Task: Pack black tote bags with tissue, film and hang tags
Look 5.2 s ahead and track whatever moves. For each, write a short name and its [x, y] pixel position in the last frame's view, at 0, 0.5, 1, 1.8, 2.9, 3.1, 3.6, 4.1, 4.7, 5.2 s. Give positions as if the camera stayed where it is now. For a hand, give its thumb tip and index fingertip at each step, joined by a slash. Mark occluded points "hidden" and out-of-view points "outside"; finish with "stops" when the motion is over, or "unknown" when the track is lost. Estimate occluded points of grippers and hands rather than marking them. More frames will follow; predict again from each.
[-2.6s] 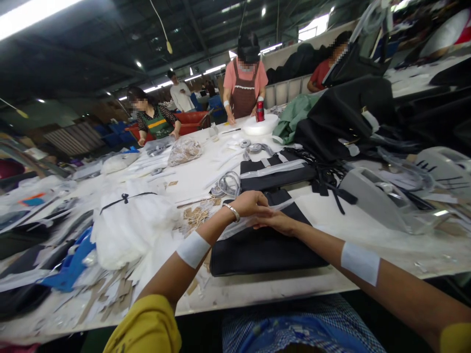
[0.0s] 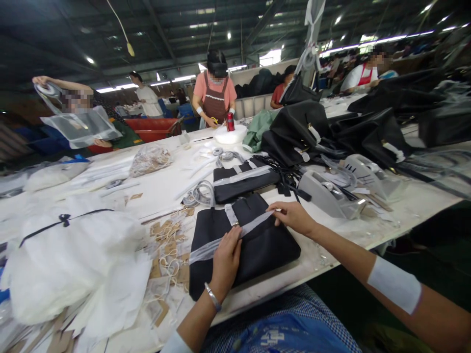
long translucent film band: [234, 236] [238, 240] [236, 241] [234, 242] [234, 242] [225, 245] [236, 242] [235, 242] [233, 242] [237, 242]
short translucent film piece: hidden hidden [293, 225] [314, 213] [307, 199] [291, 201] [309, 200] [315, 191] hidden hidden
left hand: [239, 242]/[242, 228] [256, 255]/[261, 239] [260, 259]/[263, 238] [259, 258]/[261, 238] [255, 236]/[262, 226] [246, 226]/[249, 220] [268, 243]/[272, 230] [279, 253]/[277, 232] [263, 249]/[272, 249] [226, 249]/[232, 239]
right hand: [273, 213]/[267, 213] [288, 221]/[279, 222] [300, 220]/[294, 224] [289, 218]/[285, 218] [291, 216]/[284, 211] [278, 220]/[272, 216] [293, 213]/[286, 205] [305, 202]/[296, 198] [257, 233]/[249, 222] [253, 241]/[244, 228]

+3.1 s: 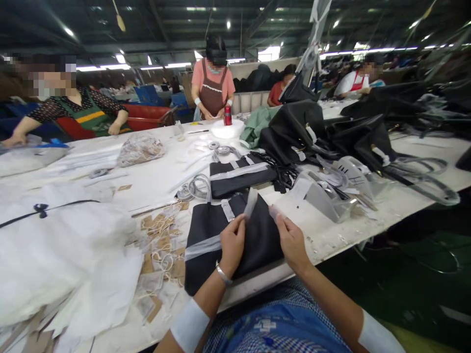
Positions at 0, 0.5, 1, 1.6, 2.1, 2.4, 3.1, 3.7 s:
long translucent film band: [223, 240] [234, 237] [233, 237] [231, 238] [236, 237] stops
short translucent film piece: [291, 198] [310, 197] [315, 189] hidden hidden hidden hidden hidden
left hand: [245, 222]/[248, 216] [266, 239]/[270, 226] [276, 249]/[275, 228] [260, 244]/[270, 244] [226, 244]/[231, 234] [233, 245]/[237, 229] [221, 241]/[237, 231] [225, 239]/[234, 233]
right hand: [278, 217]/[271, 212] [293, 209]/[286, 202] [304, 199]/[296, 195] [256, 229]/[247, 218] [252, 237]/[243, 224] [249, 242]/[239, 231] [247, 247]/[237, 235] [246, 248]/[238, 233]

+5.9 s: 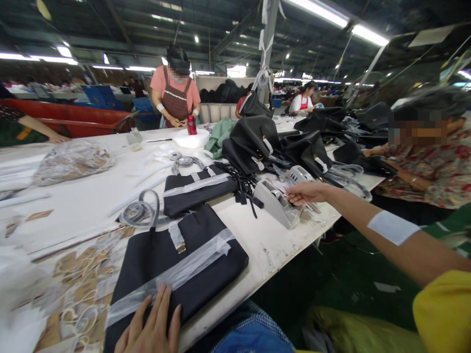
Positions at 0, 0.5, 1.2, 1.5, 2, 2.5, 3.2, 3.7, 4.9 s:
black tote bag: hidden hidden [181, 265] [177, 271] [173, 279] [173, 281] [177, 280] [179, 283] [189, 259]
right hand: [284, 192]/[286, 197] [306, 215]/[305, 216] [273, 241]/[270, 238] [173, 282]/[180, 282] [161, 288]/[165, 283] [153, 292]/[159, 286] [134, 311]/[138, 304] [103, 295]/[112, 280] [219, 245]/[227, 222]

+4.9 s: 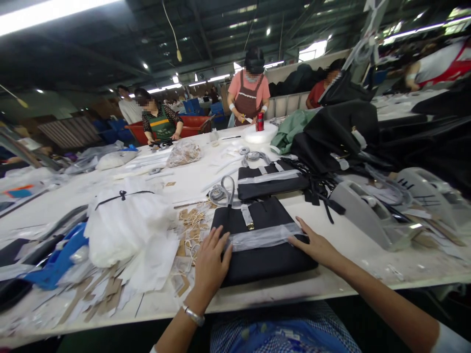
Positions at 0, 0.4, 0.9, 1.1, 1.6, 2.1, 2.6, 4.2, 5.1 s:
black tote bag: [261, 238] [261, 250] [259, 248] [257, 239] [252, 227] [253, 228] [253, 234] [244, 227] [256, 244]
black tote bag: [272, 179] [272, 179] [270, 179] [276, 173] [281, 169] stops
left hand: [231, 248]/[230, 234] [220, 230]/[216, 221] [239, 188]/[237, 191] [228, 174]/[232, 178] [232, 151]/[234, 159] [237, 148]/[239, 148] [238, 158]/[231, 166] [223, 184]/[222, 190] [236, 177]/[235, 166]
right hand: [290, 236]/[297, 217] [304, 238]/[305, 221] [277, 180]/[278, 185] [287, 171]/[290, 173] [257, 174]/[256, 164] [253, 161]/[248, 162] [245, 175]/[246, 160] [200, 180]/[202, 178] [237, 176]/[235, 173]

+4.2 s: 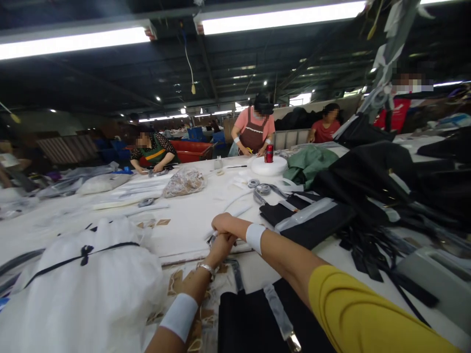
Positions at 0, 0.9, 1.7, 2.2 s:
black tote bag: [276, 324] outside outside outside
left hand: [237, 234]/[235, 243] [265, 236]/[260, 215] [265, 246]/[267, 227] [267, 248]/[267, 245]
right hand: [206, 227]/[208, 224] [264, 231]/[260, 225] [270, 236]/[264, 242] [271, 248]/[265, 243]

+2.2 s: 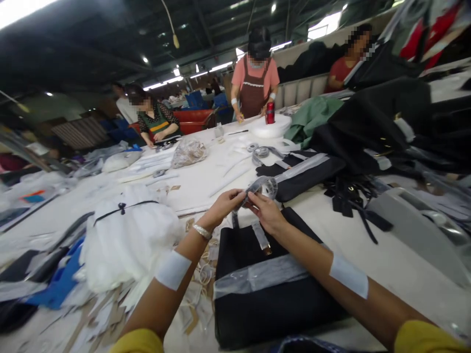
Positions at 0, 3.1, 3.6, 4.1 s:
brown cardboard strip: hidden outside [380, 228] [333, 237]
right hand: [249, 194]/[247, 192] outside [402, 247]/[394, 234] [355, 241]/[349, 241]

